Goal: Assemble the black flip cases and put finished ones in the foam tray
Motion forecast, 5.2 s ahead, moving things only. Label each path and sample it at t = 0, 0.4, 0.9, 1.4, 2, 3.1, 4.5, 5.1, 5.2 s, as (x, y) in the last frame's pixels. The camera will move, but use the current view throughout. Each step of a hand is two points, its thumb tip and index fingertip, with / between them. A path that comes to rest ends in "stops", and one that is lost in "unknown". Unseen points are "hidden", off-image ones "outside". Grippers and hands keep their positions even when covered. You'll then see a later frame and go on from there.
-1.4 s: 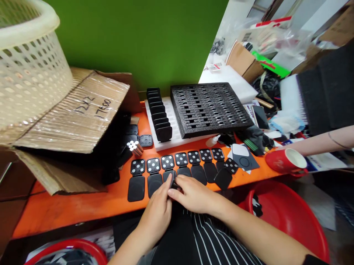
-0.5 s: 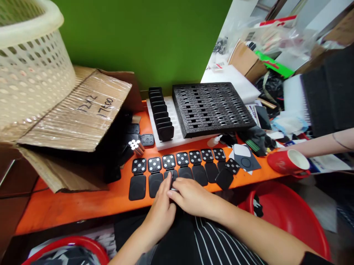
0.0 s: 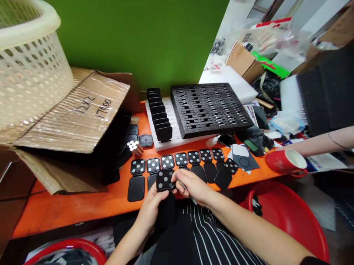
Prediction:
black flip case with magnets: (166, 191) (162, 191) (170, 202) (166, 195) (177, 198) (125, 192) (123, 191) stops
black flip case with magnets: hidden hidden hidden hidden hidden hidden (116, 206) (175, 187) (178, 184)
slim silver metal tool: (173, 185) (173, 181) (190, 208) (188, 209) (196, 214) (172, 203) (180, 201) hidden hidden
left hand: (168, 190)/(170, 181) (165, 185)/(167, 180) (168, 206)/(178, 192) (169, 190)/(171, 189) (178, 199)/(181, 188) (122, 182)/(111, 172) (107, 193)/(101, 185) (177, 200)/(176, 178) (175, 202)/(176, 176)
right hand: (175, 169)/(173, 181) (173, 179)/(174, 191) (173, 188)/(177, 199) (173, 193)/(171, 200) (183, 183)/(187, 193) (165, 206)/(164, 212) (176, 185)/(172, 195) (183, 183)/(179, 189) (183, 182)/(180, 188)

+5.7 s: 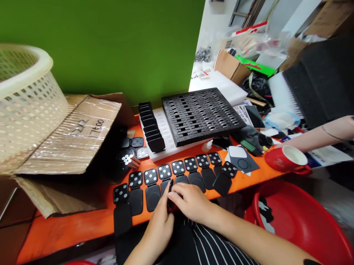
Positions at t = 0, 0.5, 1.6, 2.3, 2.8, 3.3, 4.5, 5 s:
black flip case with magnets: (170, 196) (169, 193) (172, 197) (173, 198) (175, 201) (175, 204) (163, 199) (166, 202)
left hand: (170, 213)/(170, 184) (170, 208)/(166, 182) (175, 203)/(168, 184) (168, 210)/(173, 188) (171, 218)/(175, 191) (170, 220)/(175, 194) (166, 200)/(170, 189) (169, 203)/(172, 194)
right hand: (169, 193)/(172, 201) (167, 198)/(171, 199) (172, 184)/(171, 194) (174, 189)/(177, 198) (177, 192)/(180, 204) (176, 196)/(178, 204) (170, 190)/(172, 200) (175, 190)/(174, 202)

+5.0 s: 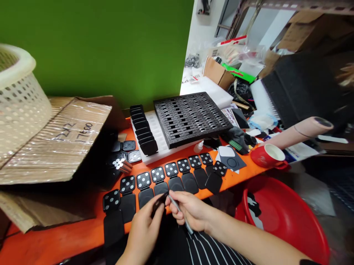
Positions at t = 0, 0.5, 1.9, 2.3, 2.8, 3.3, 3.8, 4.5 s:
black flip case with magnets: (113, 213) (113, 213) (113, 213) (113, 213) (113, 213) (113, 213) (113, 213) (114, 221)
black flip case with magnets: (160, 204) (165, 210) (170, 221) (180, 208) (178, 198) (179, 198) (178, 201) (178, 201)
black flip case with magnets: (216, 177) (216, 177) (216, 177) (216, 177) (216, 175) (207, 197) (193, 193) (191, 193)
slim silver metal tool: (181, 213) (186, 220) (221, 221) hidden hidden hidden hidden hidden
left hand: (163, 206)/(166, 196) (167, 212)/(171, 200) (170, 211)/(167, 202) (175, 197)/(166, 183) (183, 221)/(188, 199) (185, 223)/(188, 198) (180, 226)/(183, 202) (113, 244)/(120, 224)
right hand: (169, 191)/(168, 204) (172, 201)/(173, 210) (211, 198)/(210, 204) (186, 217)/(186, 218) (204, 195)/(205, 173) (211, 210)/(197, 206) (201, 222)/(186, 198) (188, 228)/(174, 210)

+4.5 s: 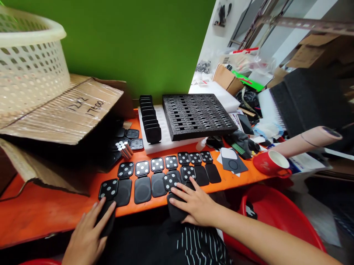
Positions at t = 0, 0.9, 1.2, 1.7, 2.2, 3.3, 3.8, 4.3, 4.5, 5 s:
black flip case with magnets: (107, 202) (161, 191) (162, 190) (158, 194) stops
small white glue bottle: (201, 144) (201, 144) (201, 144) (201, 144) (201, 144) (201, 144) (202, 143) (202, 160) stops
left hand: (102, 226)/(113, 205) (169, 216)/(172, 194) (169, 215)/(173, 194) (160, 213)/(167, 194) (163, 213)/(164, 193) (189, 223)/(192, 195) (192, 218)/(195, 192) (192, 215)/(194, 188) stops
right hand: (182, 222)/(169, 201) (184, 212)/(176, 190) (182, 215)/(173, 192) (177, 217)/(171, 190) (173, 222)/(172, 188) (202, 167)/(202, 157) (207, 139)/(200, 141) (198, 155)/(199, 157) (197, 155)/(196, 158) (198, 155)/(196, 159)

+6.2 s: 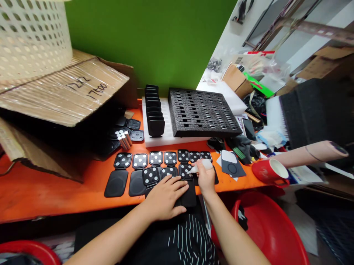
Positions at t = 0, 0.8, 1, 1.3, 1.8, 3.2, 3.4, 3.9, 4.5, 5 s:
small white glue bottle: (201, 166) (187, 166) (183, 167) (183, 166) (182, 161) (172, 153) (167, 150) (169, 147) (177, 145) (184, 148)
left hand: (187, 212)/(191, 188) (179, 220)/(188, 194) (177, 218)/(187, 195) stops
right hand: (198, 159)/(195, 164) (183, 161)/(181, 165) (178, 163)/(176, 167) (178, 163)/(176, 166) (176, 157)/(176, 160) (167, 149)/(167, 152) (161, 146)/(163, 149) (163, 143)/(164, 147) (174, 140)/(173, 145) (178, 143)/(178, 148)

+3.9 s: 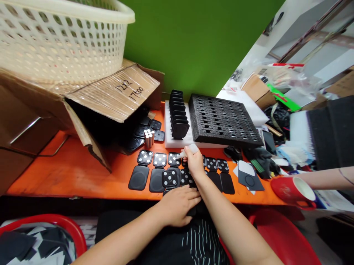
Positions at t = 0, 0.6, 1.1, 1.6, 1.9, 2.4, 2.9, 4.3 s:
small white glue bottle: (190, 150) (199, 149) (205, 153) (214, 155) (215, 154) (218, 158) (228, 159) (245, 166)
left hand: (193, 220)/(204, 199) (193, 220)/(203, 200) (193, 221)/(203, 200) (192, 220)/(203, 200) (191, 219)/(203, 200) (190, 217)/(204, 199) (187, 216)/(203, 200) (188, 215)/(204, 201)
right hand: (185, 146)/(184, 150) (196, 144)/(193, 148) (199, 148)/(197, 152) (213, 148)/(209, 153) (212, 148)/(210, 152) (214, 153)/(211, 156) (226, 153)/(223, 156) (240, 159)/(237, 165)

